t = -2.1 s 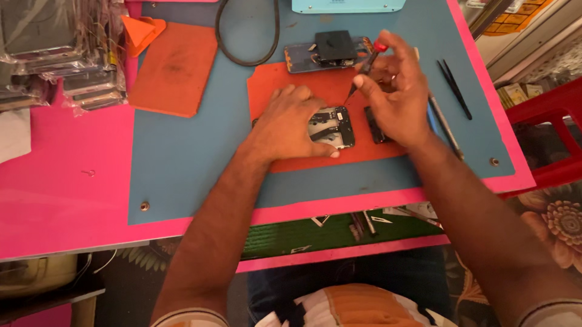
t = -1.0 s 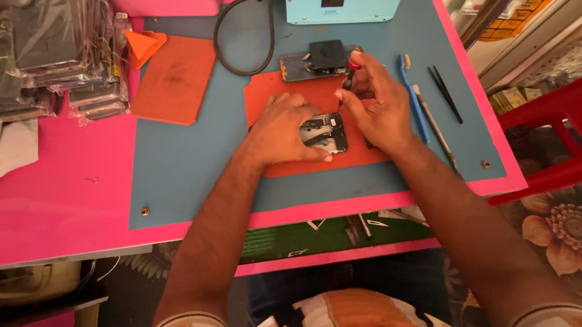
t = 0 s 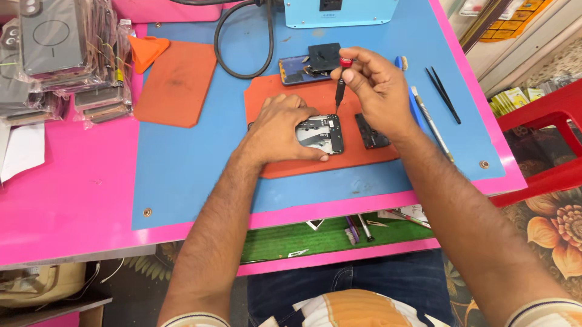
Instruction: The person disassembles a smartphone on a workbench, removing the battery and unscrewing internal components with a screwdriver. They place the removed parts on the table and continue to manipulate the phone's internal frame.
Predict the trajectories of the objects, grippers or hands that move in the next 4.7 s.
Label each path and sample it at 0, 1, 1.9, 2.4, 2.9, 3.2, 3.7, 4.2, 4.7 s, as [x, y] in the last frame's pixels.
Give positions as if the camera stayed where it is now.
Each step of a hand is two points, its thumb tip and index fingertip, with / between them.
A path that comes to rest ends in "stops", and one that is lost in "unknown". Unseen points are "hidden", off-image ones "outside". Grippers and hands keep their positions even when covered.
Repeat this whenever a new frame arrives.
precision screwdriver with red cap: [341, 86] [344, 88] [342, 89] [342, 89] [355, 80] [366, 72] [387, 64] [359, 84] [344, 89]
left hand: [321, 164]/[317, 120] [323, 164]/[318, 120] [322, 164]/[317, 120] [322, 164]/[316, 121] [325, 161]/[315, 116] [336, 108]/[329, 95] [354, 92]/[354, 92] [309, 83]/[311, 78] [303, 121]/[303, 118]
right hand: [345, 75]/[343, 54] [347, 83]/[350, 60] [345, 82]/[348, 58] [346, 84]/[349, 58] [362, 72]/[372, 45] [373, 63]/[388, 38] [397, 55]/[418, 32] [363, 76]/[377, 48] [345, 85]/[356, 58]

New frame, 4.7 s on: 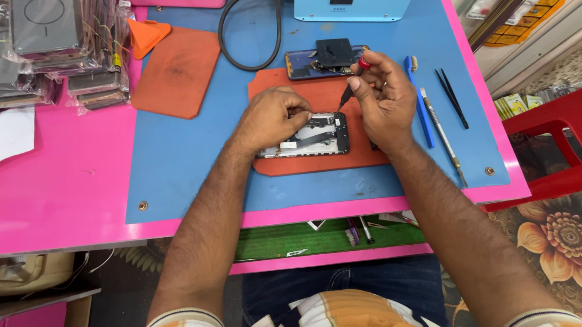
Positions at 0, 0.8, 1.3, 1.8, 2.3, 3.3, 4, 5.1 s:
precision screwdriver with red cap: [351, 86] [346, 89] [347, 86] [345, 86] [345, 86] [345, 89] [366, 76] [418, 58]
left hand: [307, 117]/[306, 114] [302, 115]/[305, 114] [302, 114]/[306, 113] [302, 114]/[307, 113] [303, 113]/[305, 111] [301, 116]/[306, 112] [340, 115]/[329, 106] [364, 78]/[370, 78]
right hand: [352, 82]/[365, 55] [333, 84]/[350, 63] [337, 79]/[353, 57] [352, 76]/[353, 55] [350, 76]/[351, 58] [350, 80]/[354, 58] [381, 64]/[391, 41] [441, 50]/[464, 34]

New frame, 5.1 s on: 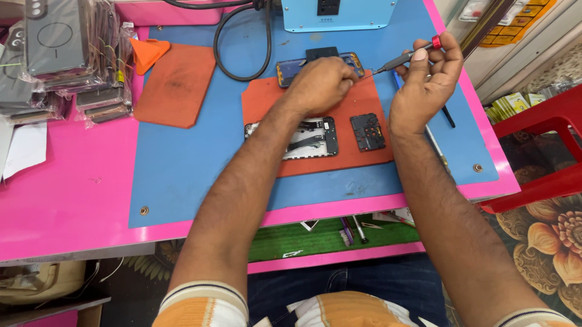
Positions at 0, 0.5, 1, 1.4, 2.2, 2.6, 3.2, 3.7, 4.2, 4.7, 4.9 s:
precision screwdriver with red cap: [400, 60] [371, 73] [341, 94] [340, 94] [338, 96] [336, 98] [341, 97] [338, 96] [340, 95] [354, 83] [363, 75]
left hand: [349, 82]/[356, 82] [316, 163]/[316, 107] [316, 160]/[310, 110] [316, 159]/[311, 116] [315, 160]/[311, 117] [315, 158]/[311, 118] [315, 160]/[311, 118] [315, 159]/[310, 119] [315, 158]/[310, 119] [316, 159]/[310, 117] [319, 144]/[310, 113]
right hand: [422, 51]/[443, 34] [385, 59]/[402, 39] [344, 82]/[351, 62] [342, 83]/[348, 63] [335, 90]/[344, 72] [336, 92]/[340, 73] [344, 84]/[346, 67] [341, 90]/[344, 70] [347, 84]/[348, 67] [367, 70]/[374, 51] [379, 62]/[387, 45]

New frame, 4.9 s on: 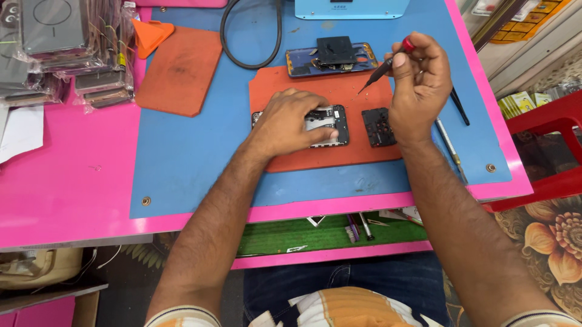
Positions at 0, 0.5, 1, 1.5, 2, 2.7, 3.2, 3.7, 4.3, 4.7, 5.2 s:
precision screwdriver with red cap: [383, 68] [392, 65] [386, 71] [354, 89] [348, 91] stops
left hand: [332, 137]/[323, 106] [366, 90]/[363, 86] [318, 81]/[318, 73] [314, 116]/[309, 109] stops
right hand: [400, 55]/[411, 38] [411, 52]/[422, 36] [400, 57]/[414, 38] [359, 78]/[367, 60] [349, 80]/[359, 65] [347, 83]/[352, 64] [348, 84]/[352, 66] [339, 89]/[342, 72] [350, 84]/[350, 66] stops

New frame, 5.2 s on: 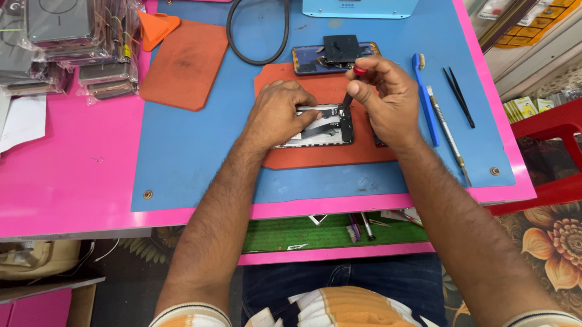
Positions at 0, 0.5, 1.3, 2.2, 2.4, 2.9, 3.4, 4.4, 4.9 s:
precision screwdriver with red cap: [351, 92] [350, 94] [350, 91] [348, 93] [348, 94] [386, 70] [421, 67] [432, 69] [385, 90]
left hand: [318, 116]/[312, 109] [317, 116]/[313, 110] [318, 116]/[312, 109] [329, 120]/[328, 113] [335, 123]/[335, 118] [337, 115]/[335, 116] [338, 121]/[334, 115] [338, 91]/[346, 83] [329, 147]/[329, 102]
right hand: [354, 84]/[358, 65] [350, 86]/[355, 71] [356, 81]/[355, 64] [351, 85]/[352, 65] [356, 84]/[355, 65] [398, 61]/[413, 35] [435, 60]/[458, 41] [448, 59]/[470, 43] [398, 76]/[413, 57]

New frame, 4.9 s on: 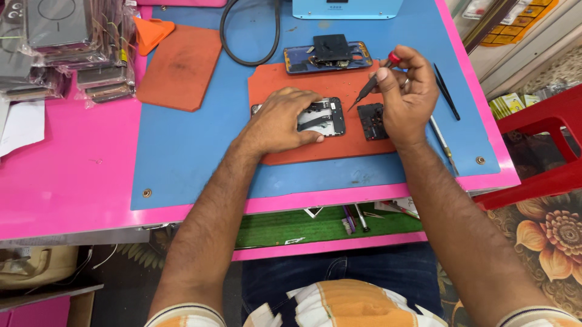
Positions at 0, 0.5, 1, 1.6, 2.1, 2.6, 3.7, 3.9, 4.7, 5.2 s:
precision screwdriver with red cap: [372, 84] [358, 90] [353, 91] [346, 89] [349, 89] [351, 89] [351, 88] [361, 83] [349, 102] [347, 104]
right hand: [383, 70]/[397, 51] [362, 80]/[373, 62] [355, 81]/[362, 63] [346, 89]/[348, 64] [352, 85]/[357, 64] [358, 81]/[360, 61] [353, 87]/[360, 62] [369, 77]/[380, 51] [343, 115]/[334, 92] [341, 116]/[337, 97]

